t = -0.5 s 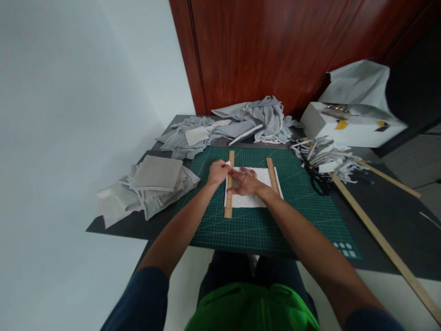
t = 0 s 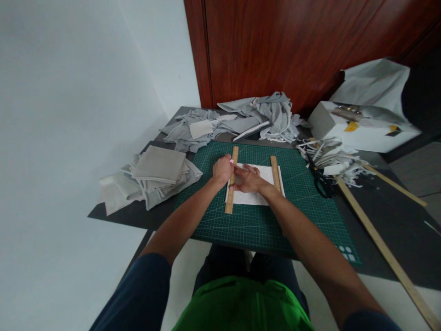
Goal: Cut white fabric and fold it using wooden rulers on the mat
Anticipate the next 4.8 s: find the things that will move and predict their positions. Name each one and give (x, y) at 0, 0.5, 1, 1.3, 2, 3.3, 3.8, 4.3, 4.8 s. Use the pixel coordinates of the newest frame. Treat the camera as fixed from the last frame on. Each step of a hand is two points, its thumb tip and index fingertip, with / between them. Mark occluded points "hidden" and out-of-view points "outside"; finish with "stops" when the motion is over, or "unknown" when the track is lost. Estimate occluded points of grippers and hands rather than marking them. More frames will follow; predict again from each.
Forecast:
left hand: (231, 163)/(231, 161) (228, 162)/(230, 163) (229, 162)/(231, 166) (229, 162)/(232, 165) (229, 165)/(232, 169) (228, 172)/(230, 175) (227, 175)/(229, 179) (228, 182)/(230, 185) (229, 186)/(230, 189)

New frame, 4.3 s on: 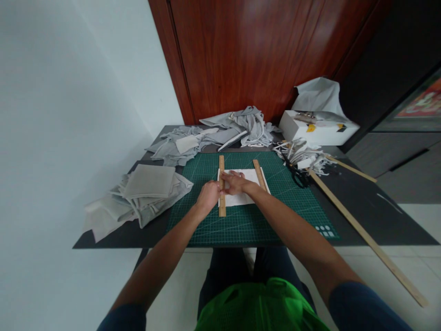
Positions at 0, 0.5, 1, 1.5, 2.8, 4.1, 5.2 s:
pink tailor's chalk: hidden hidden (217, 195) (217, 194) (215, 199) (222, 174) (239, 163)
left hand: (219, 189)/(221, 191) (220, 192)/(221, 195) (218, 193)/(221, 197) (217, 194)/(220, 198) (215, 198)/(219, 200) (223, 176)/(220, 175) (220, 184)/(223, 184)
right hand: (221, 195)/(217, 177) (221, 195)/(217, 178) (221, 194)/(219, 181) (223, 207)/(218, 188) (222, 206)/(216, 187) (225, 175)/(222, 172) (258, 171)/(255, 170)

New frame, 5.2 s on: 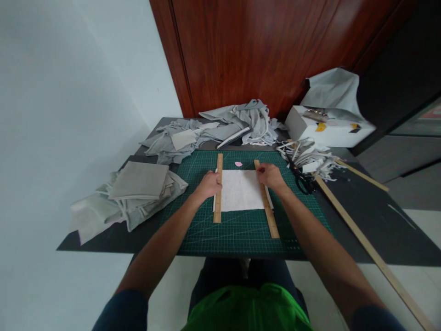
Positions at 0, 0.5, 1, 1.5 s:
right hand: (259, 173)/(255, 172) (259, 188)/(261, 186) (262, 186)/(264, 182) (262, 185)/(266, 182)

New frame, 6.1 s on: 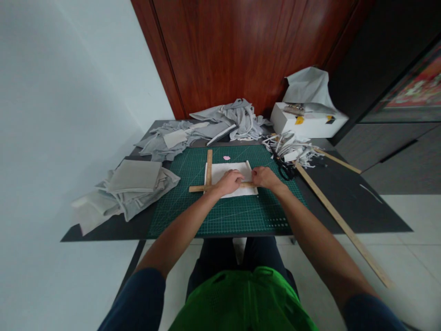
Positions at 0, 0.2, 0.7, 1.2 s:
left hand: (239, 179)/(246, 182) (242, 178)/(251, 180) (250, 188)/(250, 185) (247, 188)/(248, 187)
right hand: (251, 176)/(253, 175) (254, 178)/(251, 177) (256, 183)/(248, 178) (254, 191)/(249, 179)

